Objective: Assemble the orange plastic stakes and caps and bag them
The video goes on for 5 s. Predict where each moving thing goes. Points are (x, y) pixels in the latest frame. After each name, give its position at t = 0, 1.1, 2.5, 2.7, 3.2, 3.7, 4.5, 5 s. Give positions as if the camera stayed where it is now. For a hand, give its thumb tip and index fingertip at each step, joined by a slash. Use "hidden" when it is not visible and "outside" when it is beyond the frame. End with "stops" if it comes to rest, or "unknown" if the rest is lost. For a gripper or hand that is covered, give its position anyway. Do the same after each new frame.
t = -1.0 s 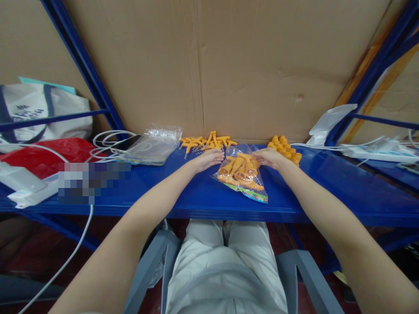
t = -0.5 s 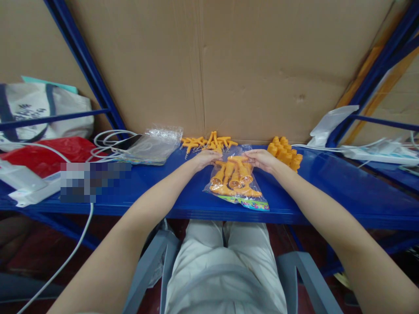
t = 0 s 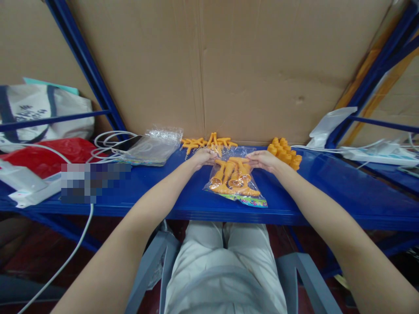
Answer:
clear plastic bag of orange parts: (234, 179) (236, 179) (235, 178) (235, 178) (234, 178) (222, 177) stops
left hand: (219, 156)/(216, 155) (216, 161)/(220, 158) (222, 161)/(218, 166) (221, 161)/(220, 162) (224, 160)/(229, 164) (227, 157)/(229, 160) (228, 157)/(230, 163) (232, 154)/(227, 166)
right hand: (246, 157)/(247, 156) (248, 161)/(251, 159) (244, 160)/(249, 159) (243, 161)/(245, 156) (243, 162)/(246, 161) (237, 165)/(244, 165) (237, 154)/(241, 165) (229, 161)/(236, 167)

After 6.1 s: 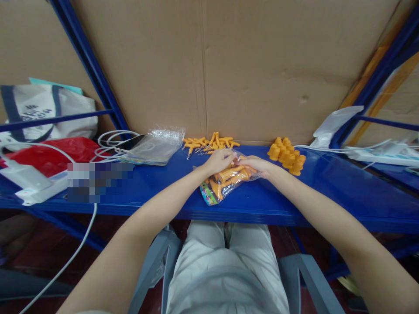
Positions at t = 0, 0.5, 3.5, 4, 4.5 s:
clear plastic bag of orange parts: (226, 181) (226, 180) (337, 158) (338, 159) (340, 160)
left hand: (236, 153)/(238, 162) (236, 154)/(237, 163) (231, 148)/(230, 156) (230, 151)/(230, 158) (222, 164)/(224, 157)
right hand: (233, 164)/(232, 163) (233, 157)/(232, 160) (353, 144)/(353, 139) unknown

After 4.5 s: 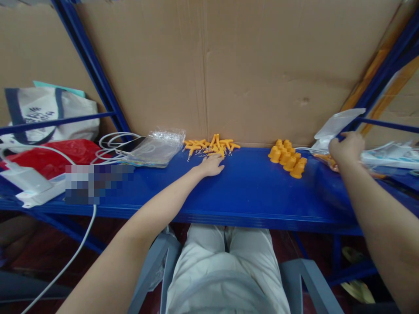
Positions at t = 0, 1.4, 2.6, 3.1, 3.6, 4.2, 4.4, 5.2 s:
orange T-handled spiral stake: hidden (218, 162) (227, 166) (226, 162) (226, 160) stops
orange plastic cap: (298, 169) (293, 168) (255, 163) (255, 158) (253, 159) (250, 156) (249, 157) (245, 159)
left hand: (223, 166)/(224, 160) (215, 159)/(220, 156) (219, 169)/(224, 166) (219, 167)/(223, 161) (220, 165)/(223, 158) (220, 162)/(222, 154) (220, 161)/(221, 154) (224, 163)/(226, 157)
right hand: (336, 139)/(340, 136) (288, 156)/(296, 165) (251, 168)/(255, 168) (253, 163)/(254, 162) (256, 162)/(249, 157) (251, 160)/(243, 154) (249, 160)/(242, 153) (244, 163)/(240, 151)

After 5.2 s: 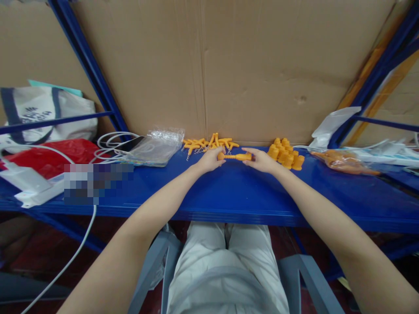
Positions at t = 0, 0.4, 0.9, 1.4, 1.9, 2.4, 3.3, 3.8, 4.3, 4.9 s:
right hand: (242, 161)/(239, 150) (242, 157)/(245, 153) (245, 152)/(247, 155) (246, 147)/(247, 161) (243, 155)/(247, 154) (243, 153)/(244, 155) (246, 160)/(246, 153) (245, 147)/(250, 161) (246, 158)/(247, 153) (245, 149)/(250, 157)

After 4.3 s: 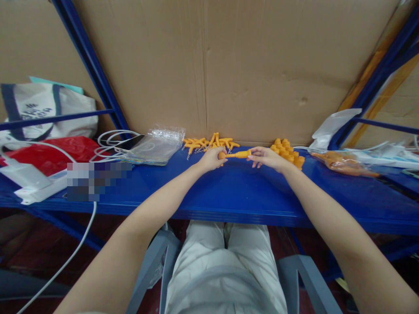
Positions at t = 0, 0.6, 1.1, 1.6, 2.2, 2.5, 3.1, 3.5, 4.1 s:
orange T-handled spiral stake: (227, 155) (227, 156) (227, 155) (227, 156) (227, 156) (227, 156) (242, 143) (251, 149) (253, 149)
orange plastic cap: (243, 154) (244, 155) (245, 155) (243, 156) (243, 156) (243, 156) (258, 144) (259, 150) (259, 153)
left hand: (226, 161)/(227, 156) (227, 161)/(228, 156) (228, 160)/(228, 155) (227, 159)/(227, 156) (227, 160)/(227, 156) (227, 159)/(227, 156) (222, 160)/(222, 148) (221, 159)/(220, 155) (211, 155)/(207, 148)
right hand: (246, 158)/(247, 153) (245, 149)/(250, 158) (245, 147)/(250, 162) (243, 155)/(244, 156) (244, 153)/(244, 157) (243, 153)/(244, 157) (254, 147)/(257, 141) (257, 153)/(256, 146) (257, 155)/(258, 151)

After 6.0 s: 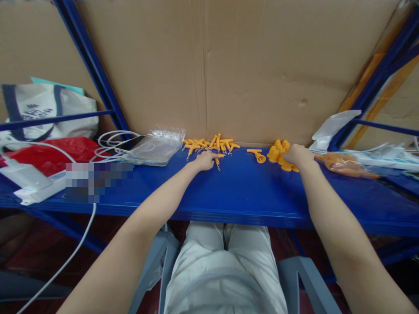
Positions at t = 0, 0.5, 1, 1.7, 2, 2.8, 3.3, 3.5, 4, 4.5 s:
orange T-handled spiral stake: (217, 160) (222, 162) (222, 162) (223, 163) (226, 164) (228, 157) stops
orange plastic cap: (287, 162) (257, 166) (254, 158) (249, 163) (244, 164) (245, 159) stops
left hand: (212, 161)/(219, 157) (218, 164)/(221, 161) (216, 164)/(219, 161) (216, 166)/(220, 163) (220, 167)/(224, 165) (224, 164)/(227, 156) stops
right hand: (280, 150)/(283, 151) (252, 167)/(255, 168) (251, 161)/(249, 161) (251, 166)/(247, 164) (247, 167)/(241, 162) (246, 163)/(240, 157) (245, 161)/(242, 153) (247, 160)/(246, 152) (246, 154)/(247, 154) (245, 152)/(248, 160)

